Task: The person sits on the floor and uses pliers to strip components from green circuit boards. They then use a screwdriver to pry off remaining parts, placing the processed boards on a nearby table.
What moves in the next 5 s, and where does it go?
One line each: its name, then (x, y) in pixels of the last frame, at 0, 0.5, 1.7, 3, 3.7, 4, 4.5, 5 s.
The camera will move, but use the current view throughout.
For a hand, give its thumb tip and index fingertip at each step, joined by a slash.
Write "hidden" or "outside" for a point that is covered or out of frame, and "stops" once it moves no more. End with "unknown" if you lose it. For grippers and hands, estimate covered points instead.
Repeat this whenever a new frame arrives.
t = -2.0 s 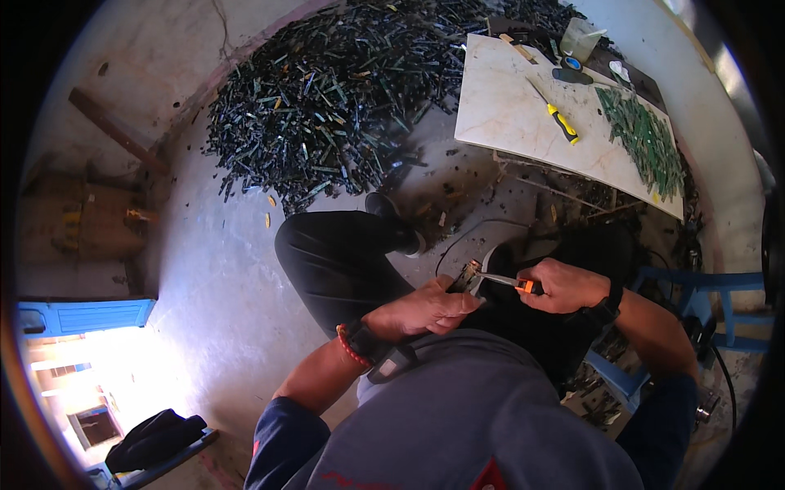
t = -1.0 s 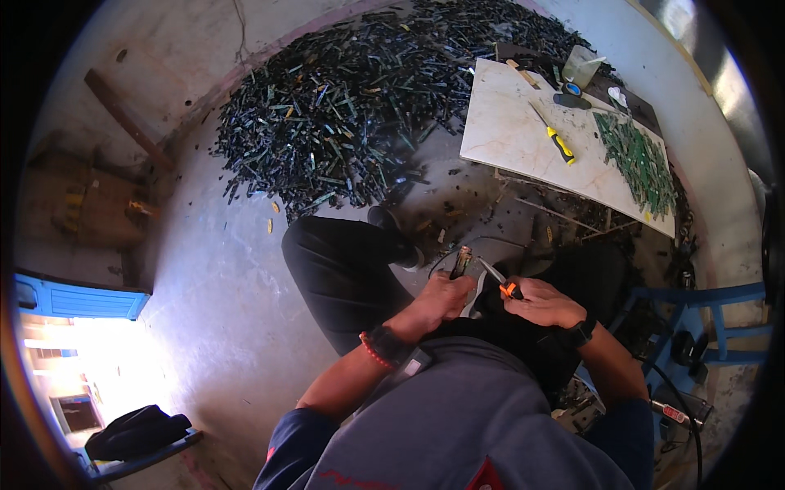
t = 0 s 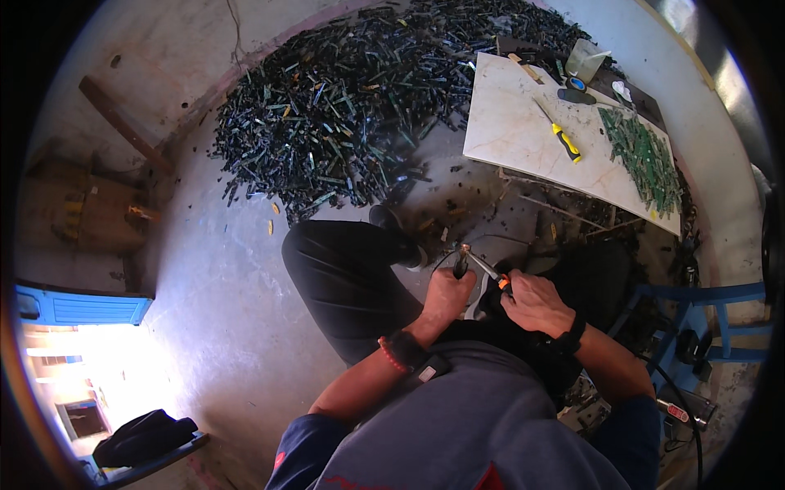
orange-handled needle-nose pliers: (499, 279) (500, 276) (524, 255) (500, 271) (500, 273) (503, 274) (498, 273) (497, 273)
narrow circuit board strip with components: (461, 262) (462, 260) (481, 264) (468, 254) stops
left hand: (469, 273)/(463, 288) (471, 270)/(464, 281) (494, 283)/(476, 292) (479, 260)/(470, 275) stops
right hand: (507, 296)/(516, 287) (509, 295)/(517, 283) (517, 280)/(516, 279) (505, 292)/(514, 281) stops

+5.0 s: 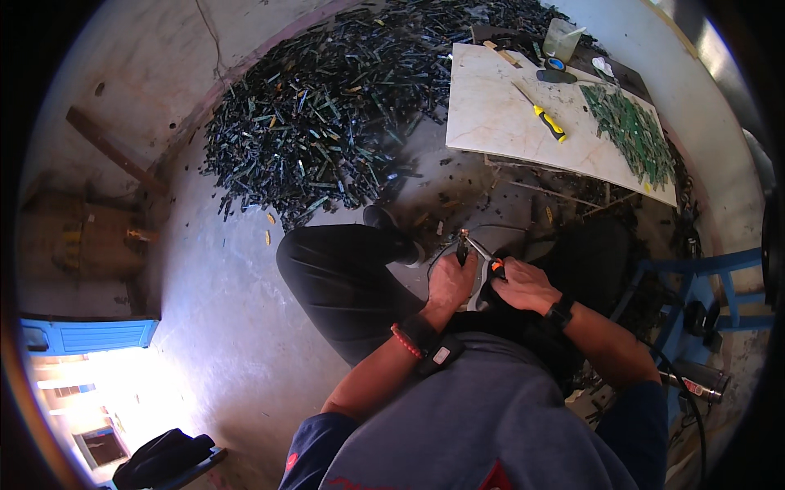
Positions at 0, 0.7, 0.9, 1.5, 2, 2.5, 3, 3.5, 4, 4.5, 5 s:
orange-handled needle-nose pliers: (493, 261) (490, 259) (491, 259) (497, 266) (498, 260) (490, 261) (490, 261) (487, 270) (485, 277) (488, 269) (485, 268)
left hand: (472, 253)/(463, 266) (469, 252)/(458, 263) (470, 253)/(460, 264) (470, 259)/(454, 279) (469, 254)/(454, 274) (469, 253)/(455, 273) (469, 254)/(456, 271) (469, 261)/(451, 279) stops
right hand: (496, 281)/(507, 275) (493, 277)/(505, 276) (496, 275)/(506, 273) (497, 280)/(502, 280) (500, 278)/(508, 270) (493, 279)/(503, 271) (494, 276)/(505, 271) (490, 298)/(500, 303) (485, 302)/(489, 311) (488, 286)/(499, 281) (486, 285)/(500, 282)

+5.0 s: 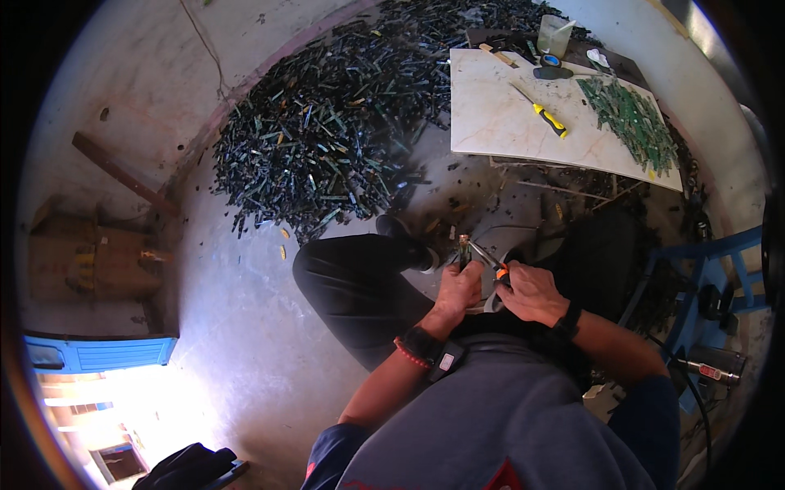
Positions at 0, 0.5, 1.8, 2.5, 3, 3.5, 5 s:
orange-handled needle-nose pliers: (498, 268) (502, 271) (499, 271) (500, 272) (502, 283) (509, 282) (508, 258)
left hand: (481, 264)/(469, 279) (482, 265)/(468, 281) (479, 265)/(474, 281) (480, 268)/(471, 284) (481, 279)/(462, 298) (486, 281)/(467, 300) (482, 270)/(471, 283)
right hand: (500, 285)/(513, 280) (502, 288)/(512, 292) (502, 290)/(512, 283) (502, 287)/(506, 286) (506, 307)/(510, 311) (526, 302)/(519, 317) (515, 277)/(517, 266)

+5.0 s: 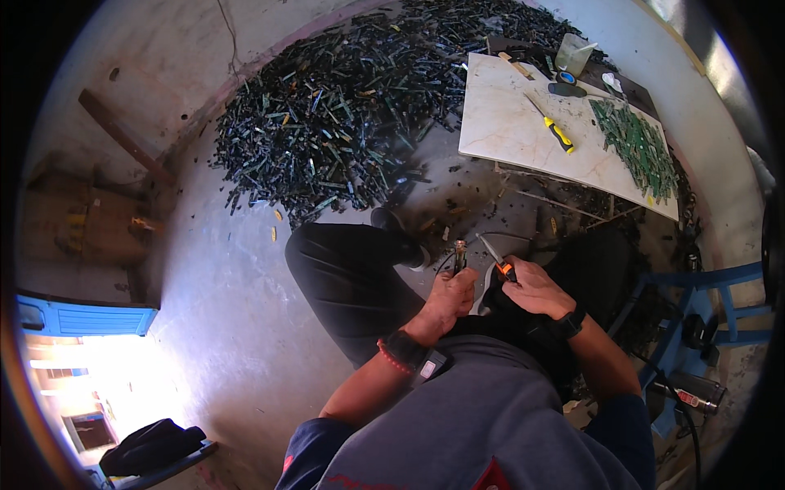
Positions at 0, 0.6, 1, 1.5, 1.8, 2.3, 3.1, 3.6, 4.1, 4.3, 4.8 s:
narrow circuit board strip with components: (460, 257) (461, 259) (462, 257) (464, 256) (464, 258) (462, 257) (460, 251) (460, 249) (464, 269) (463, 282) (446, 247)
left hand: (475, 272)/(463, 284) (476, 269)/(471, 281) (477, 266)/(468, 284) (477, 265)/(470, 283) (477, 268)/(470, 284) (476, 266)/(469, 281) (470, 258)/(465, 270) (470, 258)/(462, 269) (474, 282)/(458, 298) (470, 295)/(450, 308) (459, 260)/(452, 278)
right hand: (507, 283)/(510, 273) (499, 295)/(505, 285) (500, 294)/(509, 285) (520, 274)/(524, 262) (514, 286)/(522, 269) (507, 286)/(515, 271) (493, 287)/(503, 278) (490, 285)/(502, 275) (520, 266)/(522, 252) (527, 275)/(527, 259) (503, 288)/(509, 278)

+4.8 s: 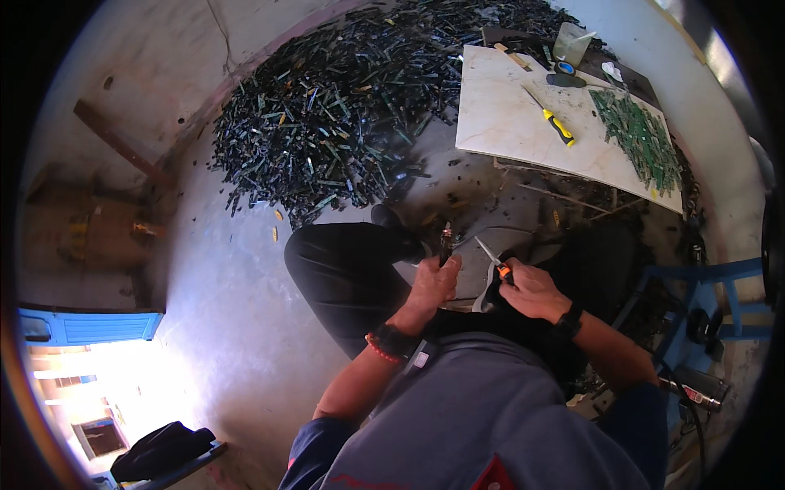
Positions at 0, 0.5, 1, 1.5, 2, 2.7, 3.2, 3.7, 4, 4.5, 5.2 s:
orange-handled needle-nose pliers: (500, 266) (487, 262) (486, 258) (487, 253) (485, 257) (505, 263) (499, 259) (488, 263) (485, 260) stops
narrow circuit board strip with components: (446, 245) (450, 246) (454, 247) (454, 248) (454, 245) (459, 271) (454, 245) stops
left hand: (459, 258)/(452, 276) (464, 253)/(461, 270) (468, 255)/(466, 272) (465, 258)/(466, 277) (466, 256)/(465, 271) (465, 291)/(447, 301) (467, 258)/(458, 277) (465, 251)/(459, 269) (467, 252)/(461, 267) stops
right hand: (505, 285)/(510, 275) (492, 283)/(500, 267) (493, 277)/(502, 262) (497, 269)/(505, 257) (493, 276)/(500, 263) (518, 271)/(518, 256) (504, 280)/(506, 268) (490, 283)/(499, 271) (489, 280)/(498, 267) stops

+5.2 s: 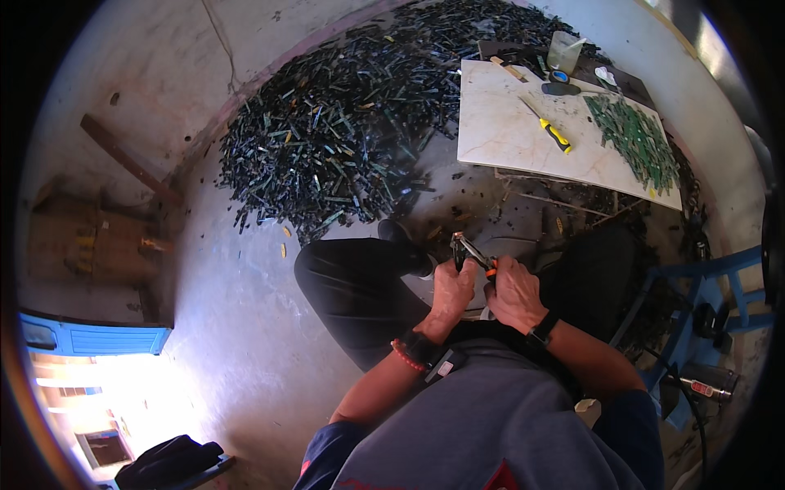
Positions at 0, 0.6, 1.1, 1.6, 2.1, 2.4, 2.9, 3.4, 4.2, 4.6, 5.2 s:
orange-handled needle-nose pliers: (488, 266) (490, 261) (488, 266) (507, 262) (521, 260) (493, 278) (489, 282) (493, 281) (494, 280) (495, 280) (500, 290)
narrow circuit board strip with components: (459, 252) (458, 253) (459, 250) (463, 273) (445, 256) (454, 252) (455, 257) (461, 260) (464, 256) (462, 259) (469, 263)
left hand: (472, 259)/(471, 277) (470, 260)/(471, 277) (472, 261)/(472, 274) (472, 292)/(458, 306) (456, 274)/(445, 292) (465, 264)/(457, 283) (468, 271)/(458, 287) (473, 276)/(466, 290) (478, 278)/(473, 295) (474, 279)/(466, 296) (476, 282)/(460, 297)
right hand: (494, 285)/(503, 273) (499, 279)/(507, 264) (492, 285)/(500, 268) (521, 265)/(520, 251) (525, 281)/(524, 272) (503, 304)/(489, 306) (503, 309)/(486, 314) (506, 308)/(492, 314) (503, 303)/(495, 311) (502, 303)/(501, 307) (516, 314)/(507, 322)

